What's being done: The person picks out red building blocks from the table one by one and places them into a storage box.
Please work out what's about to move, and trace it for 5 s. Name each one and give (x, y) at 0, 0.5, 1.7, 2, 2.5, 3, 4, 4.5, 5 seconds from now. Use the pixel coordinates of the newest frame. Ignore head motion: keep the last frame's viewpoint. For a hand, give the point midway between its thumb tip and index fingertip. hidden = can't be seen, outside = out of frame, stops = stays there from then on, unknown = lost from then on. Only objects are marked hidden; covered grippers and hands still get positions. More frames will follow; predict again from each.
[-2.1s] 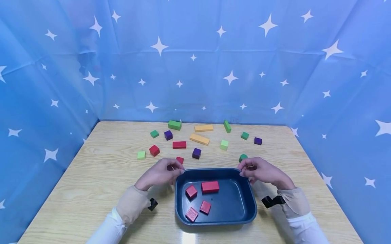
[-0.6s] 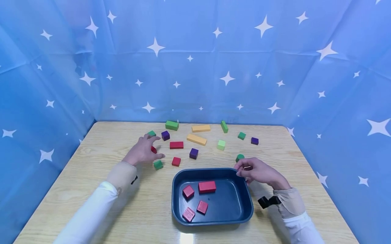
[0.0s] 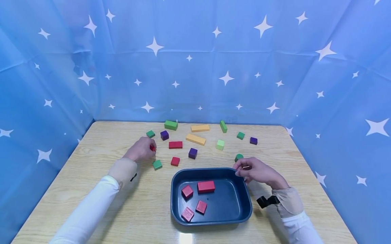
red cube block: (152, 148) (153, 147) (194, 158) (203, 170) (216, 191) (220, 206) (216, 209) stops
left hand: (159, 152) (158, 152) (200, 161) (210, 173) (222, 194) (226, 211) (229, 217) (233, 193) (214, 157)

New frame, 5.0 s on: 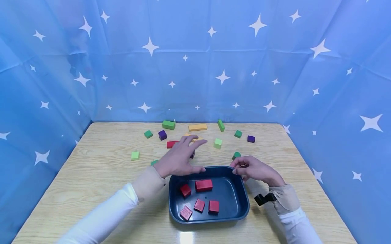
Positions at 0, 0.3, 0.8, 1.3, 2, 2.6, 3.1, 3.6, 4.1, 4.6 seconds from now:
long red rectangular block: (172, 144) (172, 144) (172, 144) (172, 144) (178, 144) (179, 144) (186, 141) (202, 149) (215, 164) (229, 183)
left hand: (211, 155) (197, 145) (189, 142) (187, 145) (183, 146) (184, 145) (193, 143) (209, 152) (222, 166) (235, 185)

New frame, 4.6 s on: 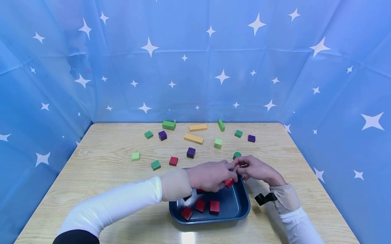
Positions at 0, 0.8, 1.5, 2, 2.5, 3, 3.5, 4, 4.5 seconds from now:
long red rectangular block: (229, 182) (230, 204) (230, 211) (226, 206) stops
left hand: (235, 185) (236, 207) (237, 213) (239, 214) (239, 205) (232, 178) (201, 149) (188, 152) (183, 162)

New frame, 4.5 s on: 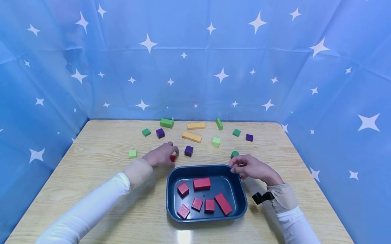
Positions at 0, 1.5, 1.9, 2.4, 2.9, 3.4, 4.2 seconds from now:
flat red square block: (173, 159) (187, 152) (199, 157) (214, 171) (221, 182) (221, 187) hidden
left hand: (181, 160) (194, 157) (206, 160) (221, 174) (227, 185) (229, 189) (228, 191)

